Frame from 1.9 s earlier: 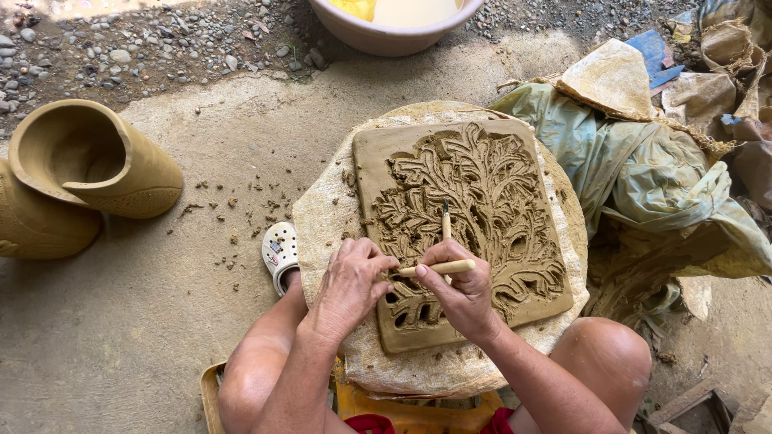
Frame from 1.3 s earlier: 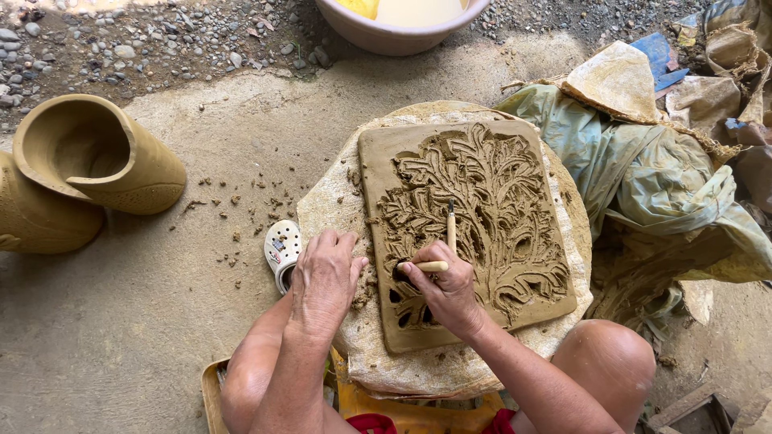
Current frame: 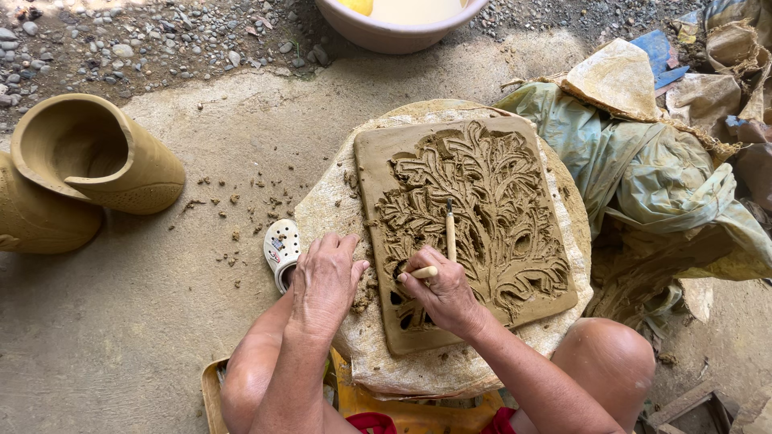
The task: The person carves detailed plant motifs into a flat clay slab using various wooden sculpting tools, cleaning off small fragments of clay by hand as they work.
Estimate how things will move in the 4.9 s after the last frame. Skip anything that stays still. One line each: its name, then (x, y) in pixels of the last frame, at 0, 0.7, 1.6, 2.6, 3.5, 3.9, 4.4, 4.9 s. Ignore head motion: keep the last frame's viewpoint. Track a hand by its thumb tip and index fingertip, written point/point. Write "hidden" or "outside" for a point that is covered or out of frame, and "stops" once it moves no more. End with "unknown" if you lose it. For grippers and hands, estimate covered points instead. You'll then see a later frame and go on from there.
wooden-handled carving tool: (419, 274) (452, 258) (414, 282) (506, 273) (429, 285) (420, 291) stops
left hand: (365, 267)/(353, 241) (369, 250)/(344, 253) (354, 247)/(343, 225) (387, 244)/(379, 246) (358, 273)/(334, 228) (358, 273)/(334, 230) (360, 273)/(334, 232) (366, 278)/(334, 230)
right hand: (402, 272)/(412, 275) (436, 252)/(436, 260) (398, 277)/(407, 279) (489, 275)/(482, 273) (408, 285)/(422, 285) (404, 291)/(414, 292) stops

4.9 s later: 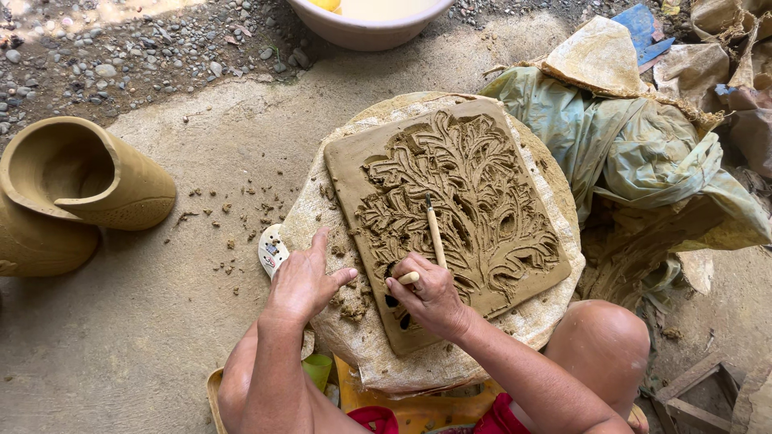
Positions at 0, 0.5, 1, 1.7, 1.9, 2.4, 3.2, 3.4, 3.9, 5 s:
wooden-handled carving tool: (405, 278) (408, 271) (440, 257) (440, 274) (417, 283) (448, 266) (437, 305) (428, 303) (425, 300) (445, 290)
left hand: (355, 274)/(321, 228) (355, 274)/(320, 229) (401, 270)/(402, 256) (328, 255)/(338, 251) (335, 271)/(316, 271) (334, 273)/(322, 271) (328, 275)/(309, 249) (331, 275)/(312, 255) (336, 279)/(314, 261) (326, 254)/(314, 239)
right hand: (388, 280)/(401, 283) (391, 266)/(400, 276) (426, 267)/(420, 254) (423, 275)/(427, 278) (396, 285)/(409, 289) (435, 262)/(439, 275) (423, 304)/(430, 305) (418, 302)/(423, 301) (412, 303)/(419, 299) (436, 293)/(440, 295)

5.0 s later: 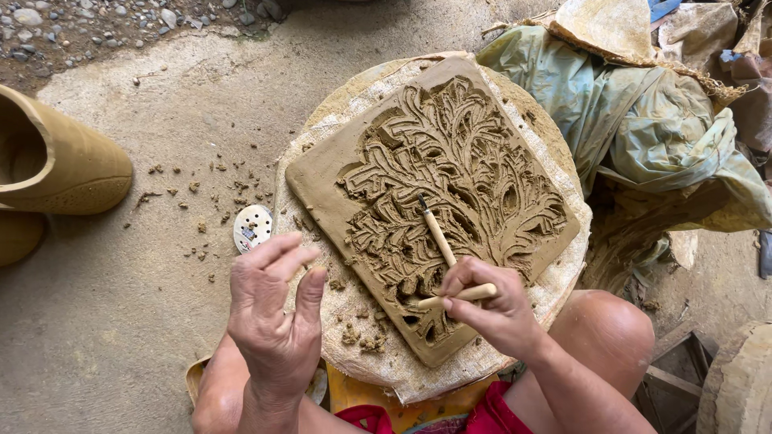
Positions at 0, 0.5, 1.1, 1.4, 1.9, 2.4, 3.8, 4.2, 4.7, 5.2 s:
wooden-handled carving tool: (456, 297) (441, 289) (435, 292) (438, 300) (480, 300) (456, 313) (437, 307) (485, 304) (427, 296) (450, 290)
left hand: (329, 272)/(314, 254) (334, 267)/(315, 245) (338, 270)/(318, 245) (337, 268)/(317, 244) (422, 310)/(419, 285) (343, 275)/(346, 259) (355, 285)/(342, 238) (411, 299)/(405, 283) (363, 271)/(356, 246) (385, 281)/(363, 283)
right hand: (446, 300)/(451, 302) (431, 293)/(444, 294) (421, 295)/(435, 298) (423, 302)/(433, 306) (485, 307)/(484, 296) (440, 309)/(449, 314) (426, 308)/(436, 312) (487, 312)/(485, 304) (412, 294)/(421, 299) (435, 290)/(443, 297)

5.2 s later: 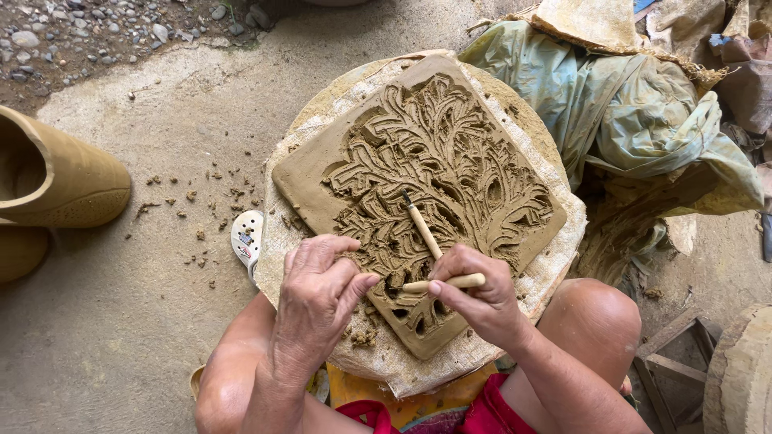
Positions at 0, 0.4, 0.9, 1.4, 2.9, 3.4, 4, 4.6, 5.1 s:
wooden-handled carving tool: (443, 283) (425, 296) (421, 298) (466, 289) (550, 223) (525, 218) (483, 214) (490, 213) (490, 213)
wooden sculpting tool with dark pointed blade: (423, 230) (423, 230) (423, 230) (423, 230) (556, 201) (533, 213) (528, 217) (560, 209) (559, 210)
carved clay slab: (420, 205) (420, 205) (420, 205) (420, 205) (408, 222) (408, 214) (438, 209) (438, 198) (438, 198)
round sack-covered turntable: (420, 223) (420, 223) (420, 223) (420, 223) (392, 240) (394, 237) (425, 225) (418, 221) (418, 221)
left hand: (377, 277)/(357, 280) (376, 270)/(370, 253) (365, 270)/(360, 249) (410, 297)/(412, 272) (283, 282)/(188, 264) (322, 335)/(276, 318) (409, 324)/(381, 298) (375, 274)/(381, 259) (349, 237)/(336, 239)
right hand: (428, 284)/(436, 291) (412, 303)/(422, 297) (407, 307)/(414, 300) (463, 302)/(461, 288) (532, 222)/(543, 225) (516, 226)/(522, 229) (504, 232)/(508, 229) (527, 225)/(538, 220) (540, 218)/(546, 209)

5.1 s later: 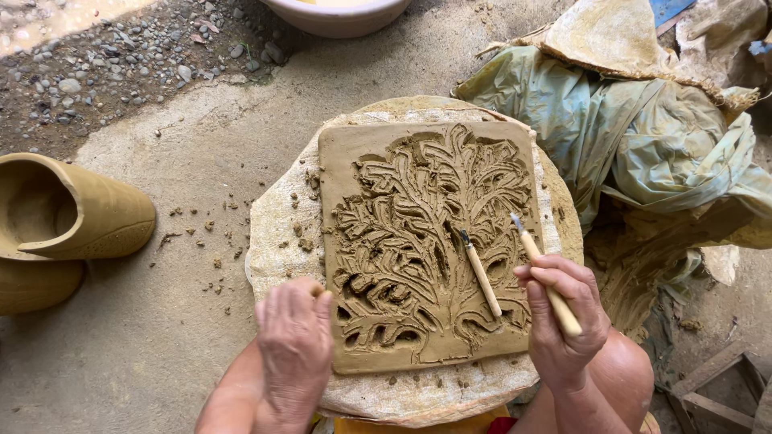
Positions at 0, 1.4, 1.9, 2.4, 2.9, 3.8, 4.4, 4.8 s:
wooden sculpting tool with dark pointed blade: (545, 276) (446, 271) (331, 215) (321, 215) (325, 219) stops
left hand: (331, 290)/(320, 290) (410, 272)/(412, 248) (333, 242)/(320, 232) (327, 246)/(315, 234) (329, 248)/(315, 235) stops
right hand: (528, 281)/(533, 272) (423, 269)/(428, 256) (418, 280)/(422, 277) (387, 305)/(410, 258) (393, 296)/(415, 256) (396, 322)/(402, 288) (387, 335)/(394, 296) (387, 337)/(391, 304)

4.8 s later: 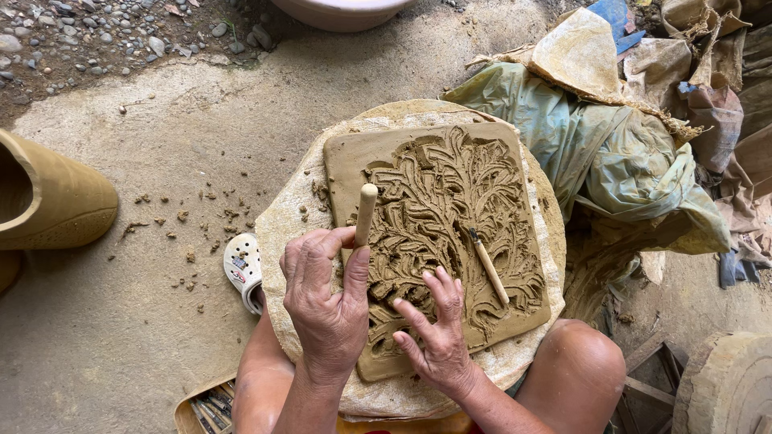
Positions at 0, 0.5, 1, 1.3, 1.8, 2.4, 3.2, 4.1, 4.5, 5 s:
right hand: (394, 333)/(398, 301) (401, 329)/(411, 291) (392, 336)/(408, 293) (390, 342)/(404, 299) (392, 331)/(404, 291) (388, 329)/(391, 294) (420, 304)/(411, 289) (400, 294)/(425, 276) (400, 290)/(426, 264) (406, 288)/(427, 260)

